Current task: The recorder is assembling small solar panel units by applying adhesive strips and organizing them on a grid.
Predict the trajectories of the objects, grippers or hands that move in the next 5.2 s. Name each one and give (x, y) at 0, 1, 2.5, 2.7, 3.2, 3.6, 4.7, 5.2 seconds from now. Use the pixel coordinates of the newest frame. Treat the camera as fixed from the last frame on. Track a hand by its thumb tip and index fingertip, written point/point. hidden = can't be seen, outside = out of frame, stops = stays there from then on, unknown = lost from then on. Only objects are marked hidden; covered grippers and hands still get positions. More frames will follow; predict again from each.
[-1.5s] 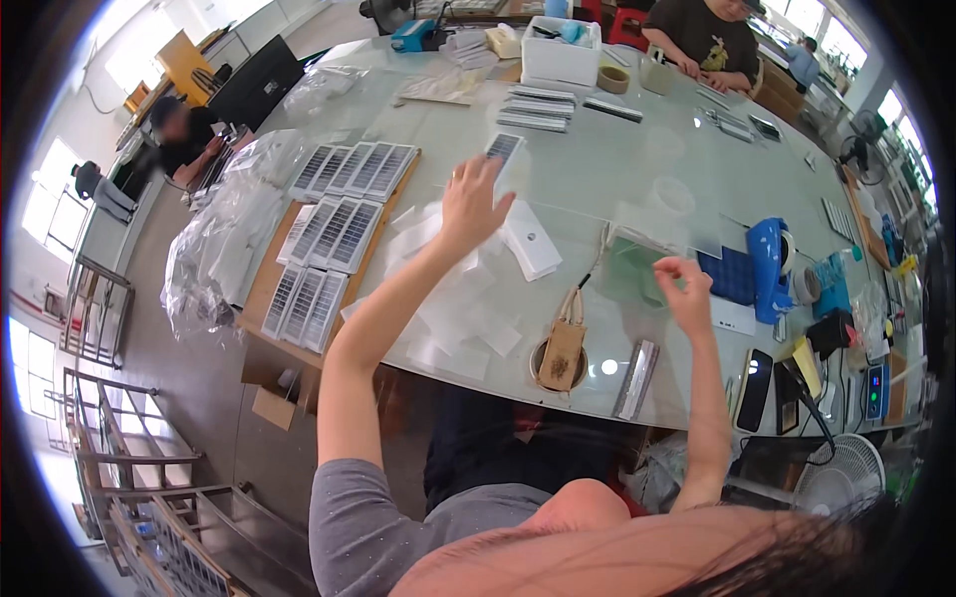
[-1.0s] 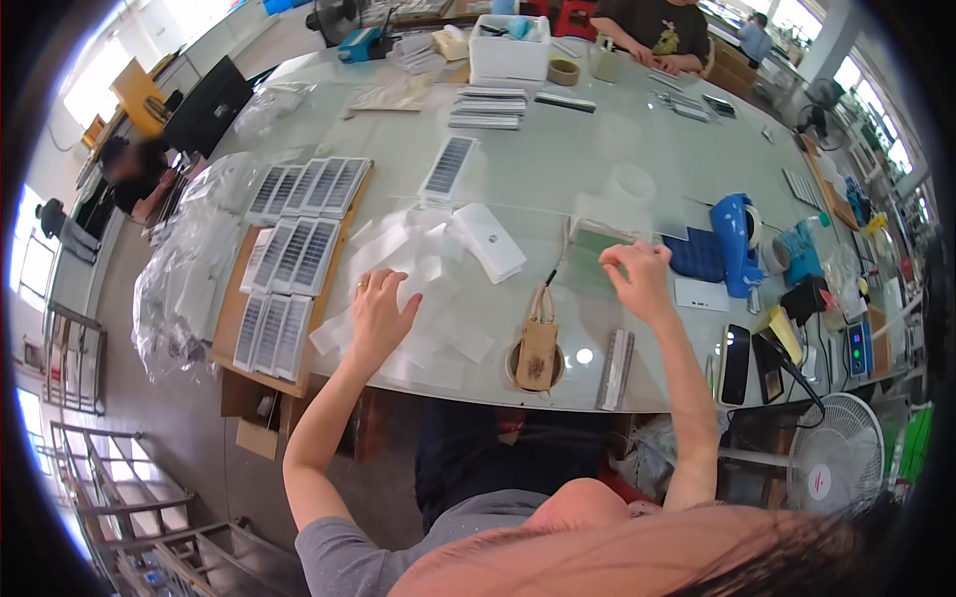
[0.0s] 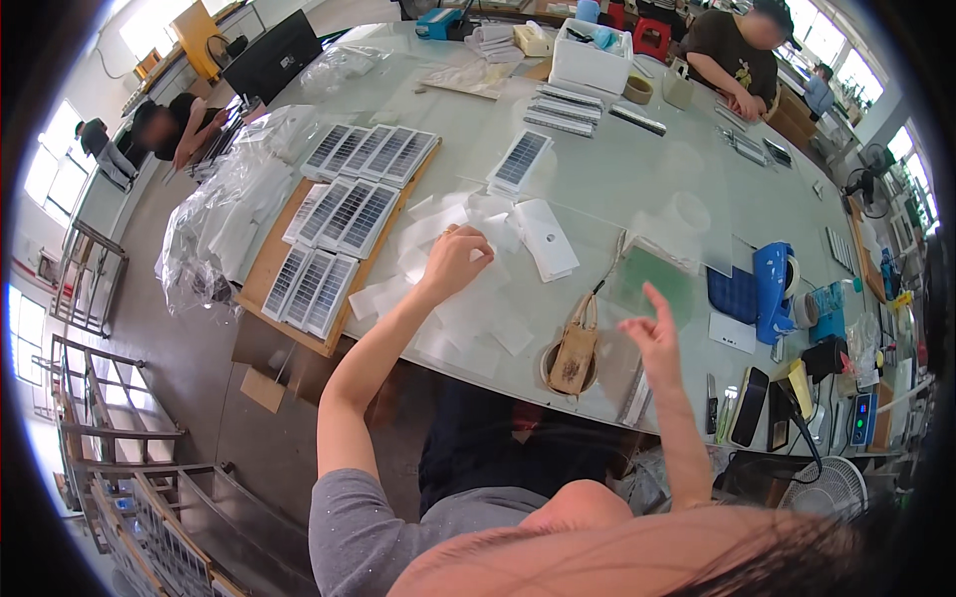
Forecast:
translucent film strip: hidden (465, 266) (580, 378) (575, 373) (575, 365) (578, 360) (574, 360) hidden
solar cell strip: (638, 397) (638, 397) (638, 397) (638, 397) (638, 397) (638, 397) (596, 354) (578, 356)
left hand: (489, 263)/(487, 253) (476, 279)/(477, 262) (563, 414)/(562, 411) (548, 427)/(552, 417) (549, 406)/(552, 400) (552, 412)/(555, 400) (542, 424)/(561, 403) (538, 423)/(560, 404)
right hand: (632, 320)/(647, 288) (602, 348)/(616, 305) (584, 352)/(591, 350) (586, 347)/(595, 343) (591, 334)/(601, 332) (593, 330)/(609, 319) (610, 342)/(621, 318) (587, 342)/(599, 323)

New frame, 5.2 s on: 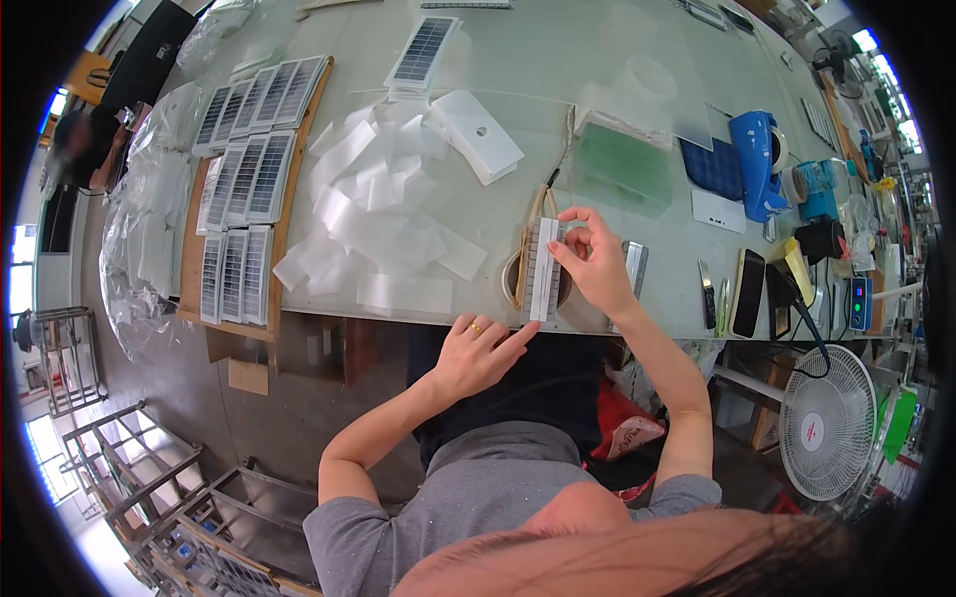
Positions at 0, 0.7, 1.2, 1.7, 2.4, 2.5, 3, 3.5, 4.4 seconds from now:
white backing sheet with hole: (480, 133) (480, 133) (480, 133) (480, 133) (484, 133) (512, 145) (543, 268) (542, 267) (538, 284)
left hand: (517, 347)/(536, 323) (516, 348)/(535, 323) (513, 344)/(537, 323) (511, 345)/(538, 327) (489, 149)/(486, 145) (487, 187)/(495, 172) (504, 327)/(519, 323) (508, 329)/(516, 322) (519, 279)/(499, 270)
right hand: (552, 245)/(562, 221) (551, 246)/(563, 223) (548, 242)/(561, 222) (550, 238)/(564, 213) (568, 223)/(573, 216) (572, 212)/(567, 216) (549, 269)/(568, 267) (548, 271)/(570, 264) (561, 267)/(586, 261)

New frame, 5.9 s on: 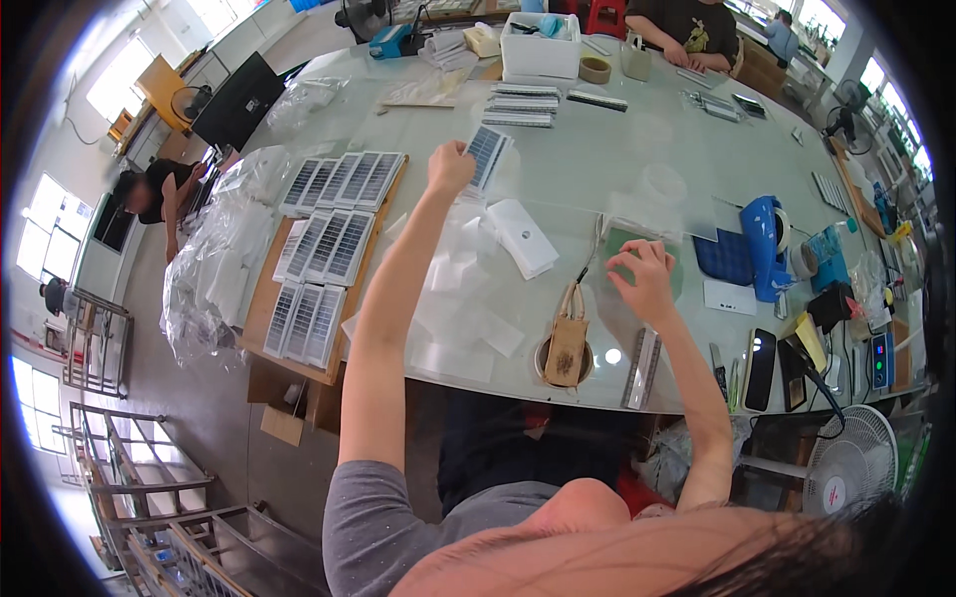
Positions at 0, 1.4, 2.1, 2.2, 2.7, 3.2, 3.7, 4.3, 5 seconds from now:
solar cell strip: (641, 367) (641, 367) (641, 367) (641, 367) (641, 367) (645, 365) (574, 343) stops
left hand: (474, 153)/(469, 147) (552, 384)/(546, 348) (552, 399)/(554, 390) (552, 399)/(553, 390) (551, 409)/(560, 391) (546, 414)/(562, 395) stops
right hand: (616, 274)/(618, 262) (578, 342)/(583, 340) (591, 326)/(601, 324) (590, 326)/(601, 324) (624, 329)/(641, 307) (651, 359)/(667, 331) (591, 324)/(598, 301) (583, 329)/(593, 311) (578, 329)/(590, 313)

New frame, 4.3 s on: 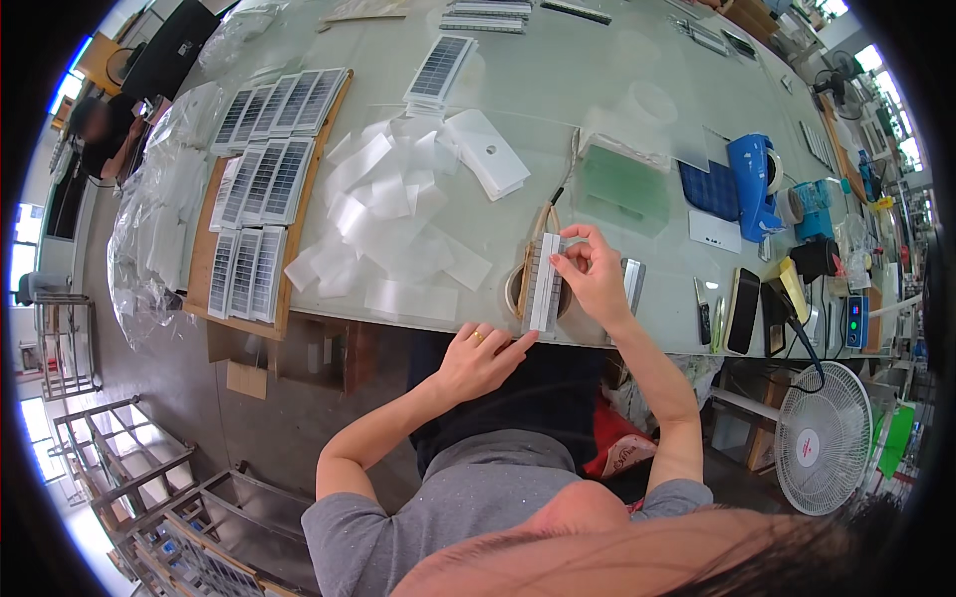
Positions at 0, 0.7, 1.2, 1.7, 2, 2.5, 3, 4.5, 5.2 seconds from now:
solar cell strip: (544, 282) (546, 284) (544, 283) (543, 282) (543, 282) hidden hidden (533, 299) (474, 257)
white backing sheet with hole: (488, 152) (488, 152) (488, 152) (488, 152) (491, 155) (551, 282) (544, 284) (533, 299) (474, 258)
left hand: (516, 354)/(536, 332) (515, 356)/(537, 333) (509, 353)/(536, 332) (509, 188)/(495, 168) (498, 167)/(493, 160) (512, 340)/(528, 332) (514, 340)/(522, 333) (519, 303)/(497, 281) (453, 259)/(464, 236)
right hand: (554, 257)/(564, 237) (548, 258)/(561, 239) (548, 256)/(561, 240) (564, 251)/(581, 230) (573, 246)/(586, 231) (556, 278)/(570, 281) (551, 282)/(569, 287) (561, 284)/(586, 261) (585, 259)/(611, 237)

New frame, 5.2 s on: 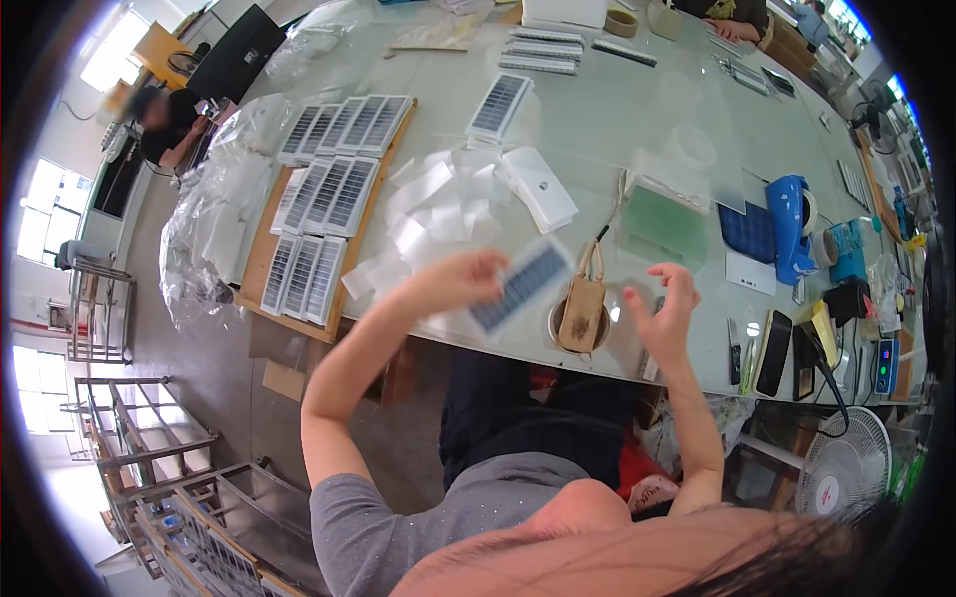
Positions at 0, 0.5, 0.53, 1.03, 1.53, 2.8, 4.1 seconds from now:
solar cell strip: (521, 285) (500, 104) stops
white backing sheet with hole: (521, 285) (500, 104) stops
translucent film strip: hidden hidden hidden hidden (520, 264) (586, 315) (584, 314)
solar cell strip: (664, 331) (664, 331) (664, 331) (664, 331) (664, 331) (664, 331) (625, 321)
left hand: (502, 286)/(514, 266) (481, 107)/(474, 91) (482, 107)/(474, 91) (479, 236)/(470, 217) (506, 250)/(503, 246) (557, 369)/(562, 360) (557, 392)/(573, 365)
right hand: (624, 296)/(649, 276) (658, 243)/(660, 227) (664, 237)/(666, 224) (613, 291)/(622, 261) (580, 294)/(595, 257) (604, 284)/(616, 277) (637, 297)/(645, 271)

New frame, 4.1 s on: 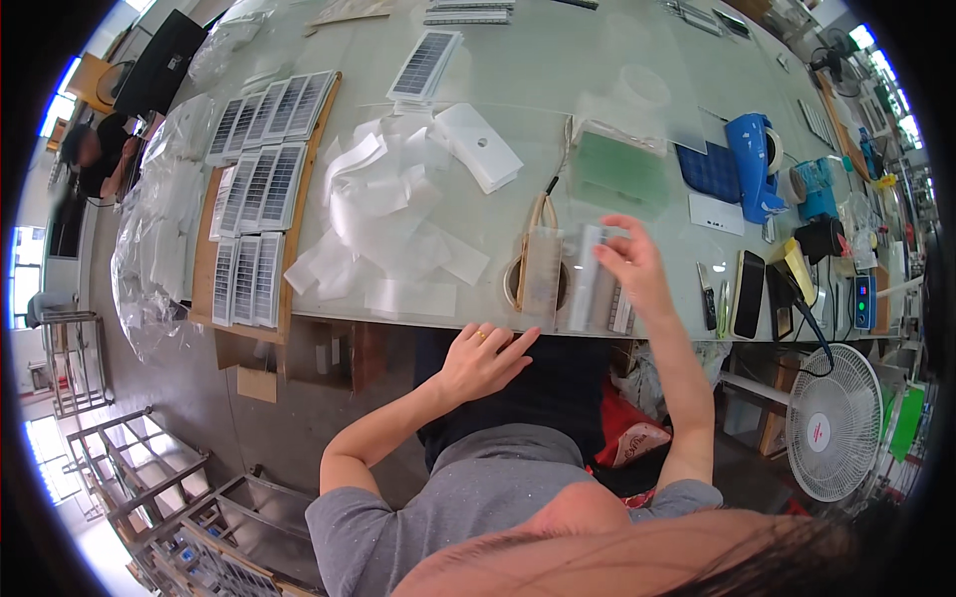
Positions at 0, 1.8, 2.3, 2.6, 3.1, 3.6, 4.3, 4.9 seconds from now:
solar cell strip: (587, 278) (544, 280) (539, 280) (542, 279) (542, 279) hidden hidden (548, 284)
white backing sheet with hole: (480, 145) (480, 145) (480, 145) (480, 145) (509, 167) (542, 280) (542, 279) (550, 285)
left hand: (525, 359)/(538, 329) (518, 358)/(536, 330) (518, 357)/(536, 330) (511, 207)/(501, 183) (494, 216)/(497, 204) (505, 339)/(519, 333) (516, 332)/(525, 318) (526, 275)/(515, 271)
right hand: (598, 249)/(603, 220) (545, 254)/(557, 233) (545, 250)/(557, 228) (552, 244)/(568, 217) (565, 236)/(564, 233) (555, 275)/(571, 282) (549, 288)/(570, 279) (567, 266)/(589, 257)

